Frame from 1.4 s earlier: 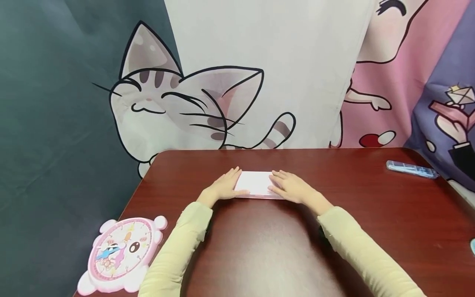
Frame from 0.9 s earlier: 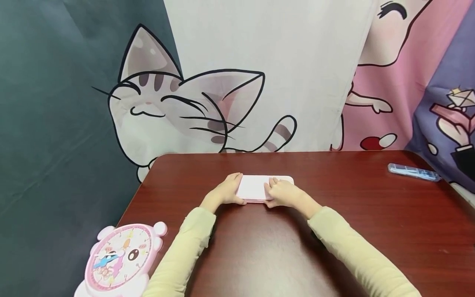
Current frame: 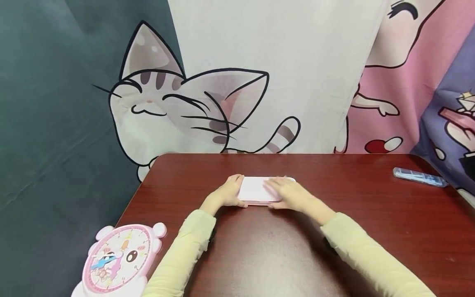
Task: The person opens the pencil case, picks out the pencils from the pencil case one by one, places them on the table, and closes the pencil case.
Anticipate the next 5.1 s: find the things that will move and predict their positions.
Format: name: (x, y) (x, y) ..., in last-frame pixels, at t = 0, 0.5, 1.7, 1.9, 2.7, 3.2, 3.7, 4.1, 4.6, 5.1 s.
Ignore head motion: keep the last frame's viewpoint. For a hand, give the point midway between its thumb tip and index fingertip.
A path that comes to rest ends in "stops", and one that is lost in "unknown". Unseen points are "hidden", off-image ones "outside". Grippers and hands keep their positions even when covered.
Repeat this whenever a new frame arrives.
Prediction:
pink pencil case: (265, 191) (264, 190) (264, 182) stops
dark blue pencil: hidden hidden hidden hidden hidden hidden hidden (265, 183) (265, 184) (279, 181)
left hand: (245, 191) (242, 190) (238, 172) (239, 171) (238, 180) stops
right hand: (268, 196) (287, 189) (298, 173) (295, 182) (289, 190) (287, 190) (287, 187) (286, 189) (287, 186) (304, 180)

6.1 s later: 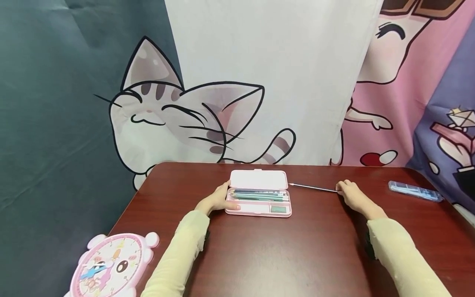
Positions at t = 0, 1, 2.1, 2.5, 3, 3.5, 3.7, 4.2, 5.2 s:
dark blue pencil: (258, 192) (258, 192) (262, 189) (277, 186) (310, 187) (325, 191) stops
right hand: (340, 192) (301, 189) (281, 189) (294, 188) (329, 191) (345, 194) (343, 196) (344, 194) (300, 193)

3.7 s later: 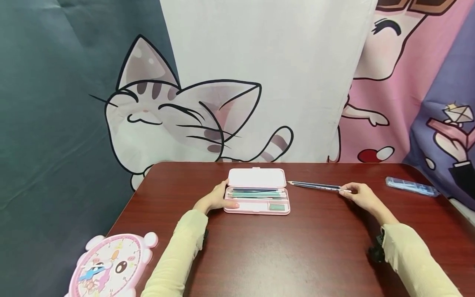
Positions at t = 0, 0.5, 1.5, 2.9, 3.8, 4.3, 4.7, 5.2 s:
teal pencil: hidden hidden (258, 194) (258, 193) (294, 188) (316, 190) stops
right hand: (341, 192) (342, 191) (298, 190) (279, 195) (317, 187) (341, 192) stops

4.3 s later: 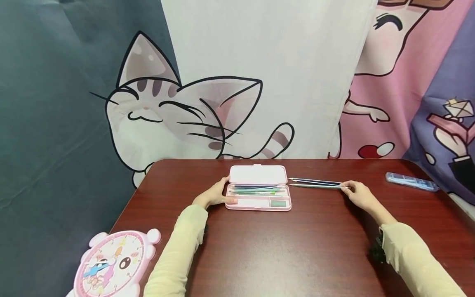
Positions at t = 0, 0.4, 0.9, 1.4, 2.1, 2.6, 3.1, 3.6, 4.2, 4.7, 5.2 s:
dark blue pencil: (259, 187) (259, 187) (259, 187) (259, 187) (259, 187) (260, 188) (261, 184) (282, 181) (314, 181) (319, 187) (320, 187)
right hand: (342, 187) (342, 188) (341, 185) (310, 184) (278, 188) (276, 192) (274, 184) (298, 181) (333, 184) (341, 188) (341, 189)

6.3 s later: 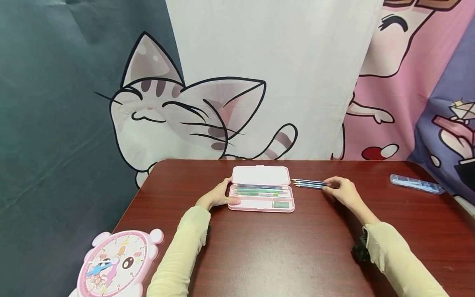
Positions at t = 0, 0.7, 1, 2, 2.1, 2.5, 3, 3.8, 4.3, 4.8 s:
teal pencil: (262, 191) (262, 191) (263, 191) (266, 187) (270, 186) (292, 183) (313, 185) (326, 188) stops
right hand: (325, 186) (288, 190) (284, 192) (287, 185) (291, 184) (313, 183) (336, 188) (351, 192) (351, 193) (343, 188)

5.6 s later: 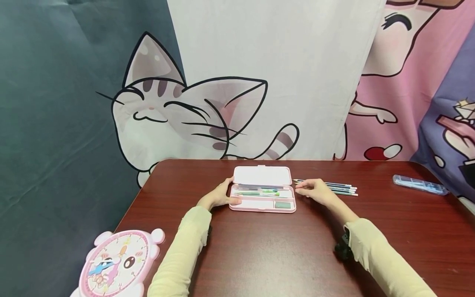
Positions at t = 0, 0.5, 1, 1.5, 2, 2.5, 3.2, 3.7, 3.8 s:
teal pencil: (262, 195) (262, 195) (263, 195) (267, 194) (290, 190) (319, 192) (326, 194) stops
right hand: (297, 190) (285, 198) (283, 200) (287, 196) (310, 193) (336, 196) (346, 199) (343, 196) (338, 194)

